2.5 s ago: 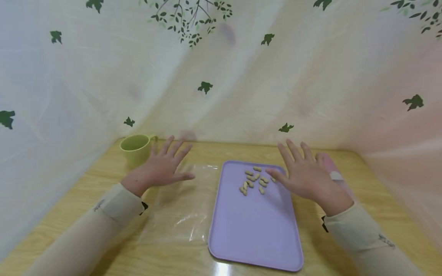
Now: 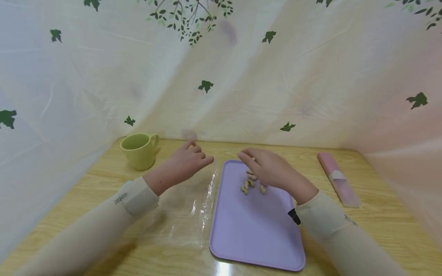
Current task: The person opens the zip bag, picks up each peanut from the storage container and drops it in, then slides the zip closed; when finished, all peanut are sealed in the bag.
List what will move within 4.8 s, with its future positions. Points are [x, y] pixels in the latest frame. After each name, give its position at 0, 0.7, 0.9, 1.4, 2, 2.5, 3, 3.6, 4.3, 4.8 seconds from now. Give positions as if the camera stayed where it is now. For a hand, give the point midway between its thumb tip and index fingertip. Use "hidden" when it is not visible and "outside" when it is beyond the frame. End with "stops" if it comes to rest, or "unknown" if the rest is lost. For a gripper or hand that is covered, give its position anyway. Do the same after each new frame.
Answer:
clear plastic zip bag: [181, 201] [185, 206] [186, 207] [190, 212] [184, 173] [194, 163] [189, 171] [188, 174] [189, 176] [189, 178]
left hand: [204, 161] [215, 174] [220, 177] [221, 181] [214, 181] [203, 173] [205, 168] [207, 170] [208, 172] [208, 173]
right hand: [240, 155] [221, 167] [220, 171] [221, 172] [235, 165] [242, 168] [236, 174] [235, 180] [252, 160] [274, 160]

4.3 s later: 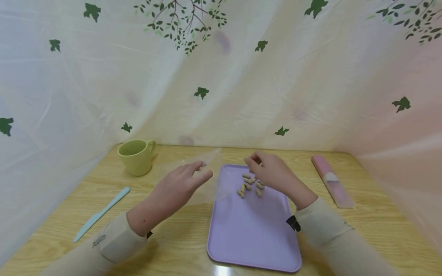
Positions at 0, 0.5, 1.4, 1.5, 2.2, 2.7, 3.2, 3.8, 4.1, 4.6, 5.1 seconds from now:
peanut in shell: [270, 182] [270, 182] [269, 183] [269, 183] [269, 182] [263, 175] [245, 174] [227, 181] hidden hidden hidden
right hand: [247, 163] [269, 163] [269, 183] [270, 183] [270, 180] [263, 174] [246, 173] [228, 180] [229, 178] [248, 157] [254, 164]

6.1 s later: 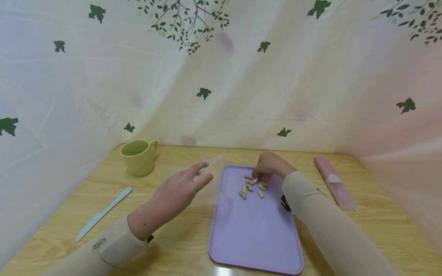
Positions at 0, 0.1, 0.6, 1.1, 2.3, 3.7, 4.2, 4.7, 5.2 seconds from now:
peanut in shell: [256, 174] [255, 174] [255, 165] [247, 159] [225, 177] hidden hidden hidden hidden
peanut in shell: [264, 184] [264, 184] [264, 184] [264, 184] [264, 184] [264, 184] [263, 183] [261, 184] [262, 172]
right hand: [257, 176] [257, 176] [256, 166] [247, 160] [227, 178] [264, 176] [263, 185] [262, 186] [263, 175]

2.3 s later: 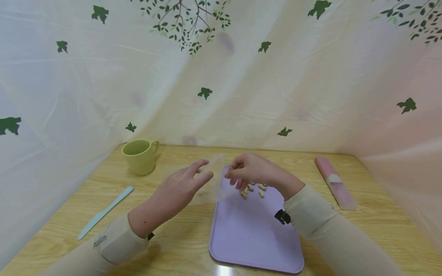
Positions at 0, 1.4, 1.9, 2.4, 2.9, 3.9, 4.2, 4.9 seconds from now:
peanut in shell: [264, 185] [264, 185] [264, 183] [262, 183] [263, 171] [221, 192] hidden hidden
right hand: [228, 177] [265, 176] [264, 184] [262, 186] [264, 175] [231, 182] [234, 176] [251, 169]

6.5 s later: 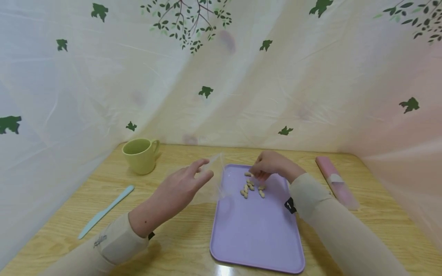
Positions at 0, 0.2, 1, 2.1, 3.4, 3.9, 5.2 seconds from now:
peanut in shell: [251, 174] [247, 167] [230, 177] hidden hidden hidden hidden
peanut in shell: [248, 175] [248, 175] [248, 175] [248, 175] [247, 175] [246, 168] [222, 181]
right hand: [253, 174] [248, 167] [231, 174] [250, 157] [249, 177] [249, 172] [228, 182]

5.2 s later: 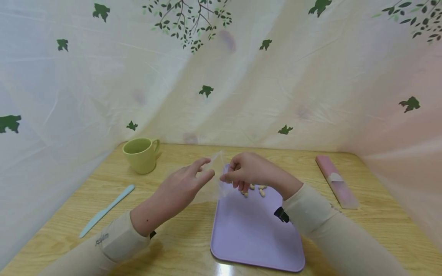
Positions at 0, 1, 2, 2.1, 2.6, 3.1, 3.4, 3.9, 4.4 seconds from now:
peanut in shell: [262, 187] [262, 187] [259, 187] [259, 185] [258, 173] [246, 170] [236, 171] [228, 176] hidden
right hand: [227, 180] [265, 178] [262, 188] [262, 186] [261, 175] [247, 171] [239, 172] [231, 176] [236, 167]

